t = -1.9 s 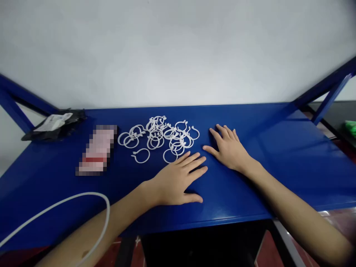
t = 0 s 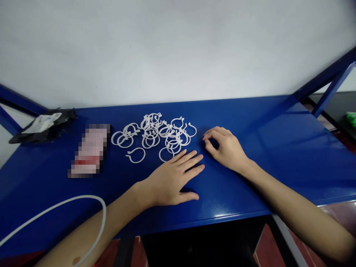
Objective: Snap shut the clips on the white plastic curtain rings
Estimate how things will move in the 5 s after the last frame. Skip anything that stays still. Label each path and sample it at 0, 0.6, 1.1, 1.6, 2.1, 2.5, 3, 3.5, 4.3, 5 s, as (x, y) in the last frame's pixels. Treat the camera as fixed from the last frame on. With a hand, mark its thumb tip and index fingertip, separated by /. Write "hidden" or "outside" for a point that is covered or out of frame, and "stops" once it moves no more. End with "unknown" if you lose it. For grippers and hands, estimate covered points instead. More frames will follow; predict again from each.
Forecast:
left hand: (199, 198)/(205, 167) (199, 198)/(206, 167) (191, 160)/(193, 160) (192, 163)/(179, 161) (193, 163)/(181, 165) (191, 162)/(180, 166) (188, 165)/(177, 170) (187, 163)/(175, 170) (186, 163)/(177, 173) (183, 167)/(179, 177)
right hand: (207, 140)/(204, 141) (207, 142)/(204, 141) (201, 149)/(202, 147) (196, 159)/(197, 156) (195, 161)/(197, 156) (196, 160)/(196, 157) (195, 163)/(194, 162) (193, 165)/(195, 161) (195, 161)/(196, 159) (192, 166)/(193, 165)

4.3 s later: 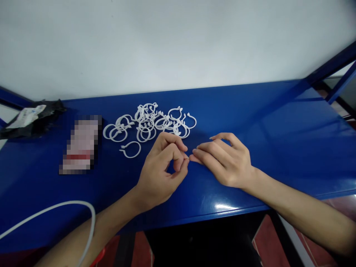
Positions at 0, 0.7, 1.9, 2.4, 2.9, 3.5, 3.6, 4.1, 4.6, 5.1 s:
left hand: (185, 158)/(175, 171) (182, 163)/(177, 175) (187, 155)/(194, 158) (196, 163)/(200, 162) (194, 171)/(198, 176) (191, 157)/(189, 158) (190, 157)/(188, 156) (178, 146)/(179, 140) (176, 143)/(174, 140) (175, 143)/(171, 144)
right hand: (195, 157)/(196, 154) (191, 161)/(193, 160) (192, 162)/(194, 160) (194, 162)/(195, 161) (197, 171)/(194, 164) (226, 142)/(193, 146) (220, 142)/(194, 145) (203, 149)/(193, 148) (201, 145)/(196, 145) (199, 146)/(197, 145)

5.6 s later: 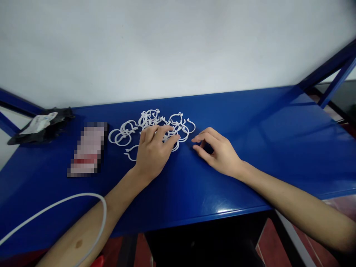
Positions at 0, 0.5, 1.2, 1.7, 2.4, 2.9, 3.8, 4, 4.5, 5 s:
white plastic curtain ring: (181, 133) (194, 145) (189, 153) (190, 157) (229, 125) (232, 122) stops
white plastic curtain ring: hidden hidden hidden hidden hidden (182, 140) (188, 149) (189, 150) (190, 157) (220, 118)
white plastic curtain ring: (189, 127) (189, 127) (189, 127) (189, 127) (189, 127) (194, 128) (201, 131) stops
left hand: (174, 138)/(179, 138) (185, 153)/(193, 151) (187, 154)/(190, 156) (186, 159)/(193, 161) (177, 143)/(177, 145) (183, 148)/(181, 145) (183, 147)/(183, 143) (184, 149)/(186, 145) (185, 155)/(188, 160) (182, 151)/(186, 149)
right hand: (196, 147)/(193, 143) (199, 143)/(198, 138) (195, 160)/(192, 159) (199, 163)/(196, 167) (220, 123)/(223, 119) (190, 145)/(191, 143) (196, 157)/(193, 157) (196, 158)/(194, 152) (196, 160)/(192, 162) (218, 122)/(218, 122)

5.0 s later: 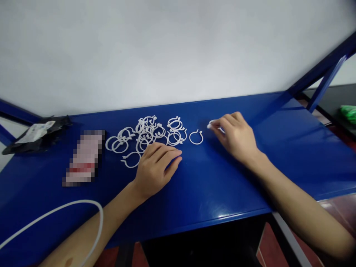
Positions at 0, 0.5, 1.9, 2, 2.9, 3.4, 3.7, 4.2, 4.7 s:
white plastic curtain ring: (196, 137) (196, 137) (186, 160) (185, 161) (185, 166) (187, 163) (189, 162) (217, 128) (222, 129)
left hand: (179, 157)/(182, 154) (182, 159)/(185, 162) (185, 163)/(184, 153) (186, 163)/(182, 153) (184, 163)/(186, 171) (184, 160)/(185, 167) (183, 159)/(187, 157) (177, 153)/(177, 143) (175, 152)/(174, 147)
right hand: (213, 127)/(213, 127) (214, 128)/(215, 125) (191, 165)/(189, 161) (192, 164)/(189, 161) (196, 167)/(192, 170) (196, 164)/(191, 165) (189, 167)/(188, 164) (216, 130)/(217, 130) (218, 129)/(224, 128)

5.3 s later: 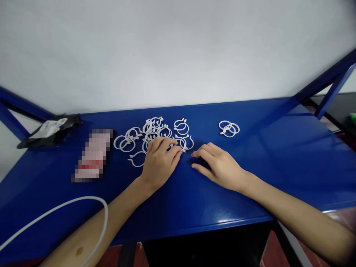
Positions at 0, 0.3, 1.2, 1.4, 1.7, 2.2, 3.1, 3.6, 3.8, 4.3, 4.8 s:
white plastic curtain ring: (180, 145) (192, 153) (192, 162) (193, 168) (194, 169) (231, 131) (228, 135) stops
white plastic curtain ring: (187, 142) (187, 142) (187, 142) (187, 142) (187, 142) (184, 140) (196, 152) (193, 159) (193, 165) (207, 140) (227, 132)
left hand: (180, 150)/(181, 150) (186, 161)/(190, 162) (189, 162)/(191, 165) (189, 165)/(193, 169) (190, 167)/(193, 169) (187, 152)/(186, 143) (192, 167)/(195, 159) (190, 163)/(193, 163) (191, 167)/(193, 172) (193, 161)/(192, 150) (191, 146)/(187, 136)
right hand: (194, 165)/(193, 158) (197, 154)/(197, 155) (196, 168)/(195, 167) (196, 173)/(197, 174) (196, 172)/(197, 174) (230, 126)/(230, 128) (199, 158)/(198, 156) (198, 168)/(192, 163) (201, 170)/(193, 170) (208, 147)/(205, 143) (226, 129)/(224, 126)

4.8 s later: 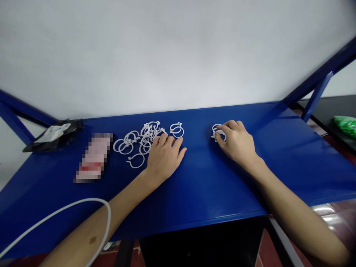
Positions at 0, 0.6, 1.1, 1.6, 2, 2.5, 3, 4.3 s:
white plastic curtain ring: (178, 132) (194, 145) (192, 152) (192, 153) (193, 155) (226, 126) (226, 129) (222, 128)
white plastic curtain ring: (176, 128) (176, 128) (176, 128) (176, 128) (176, 128) (176, 130) (181, 133) (190, 150)
left hand: (186, 147)/(182, 139) (190, 154)/(197, 153) (188, 150)/(187, 146) (188, 153)/(193, 154) (188, 154)/(193, 156) (189, 152)/(183, 138) (192, 155)/(190, 141) (185, 146)/(187, 146)
right hand: (218, 132)/(217, 129) (200, 143)/(193, 142) (195, 151)/(193, 151) (196, 156)/(192, 157) (196, 157)/(192, 159) (225, 124)/(226, 124) (223, 125)/(223, 127) (195, 152)/(192, 151)

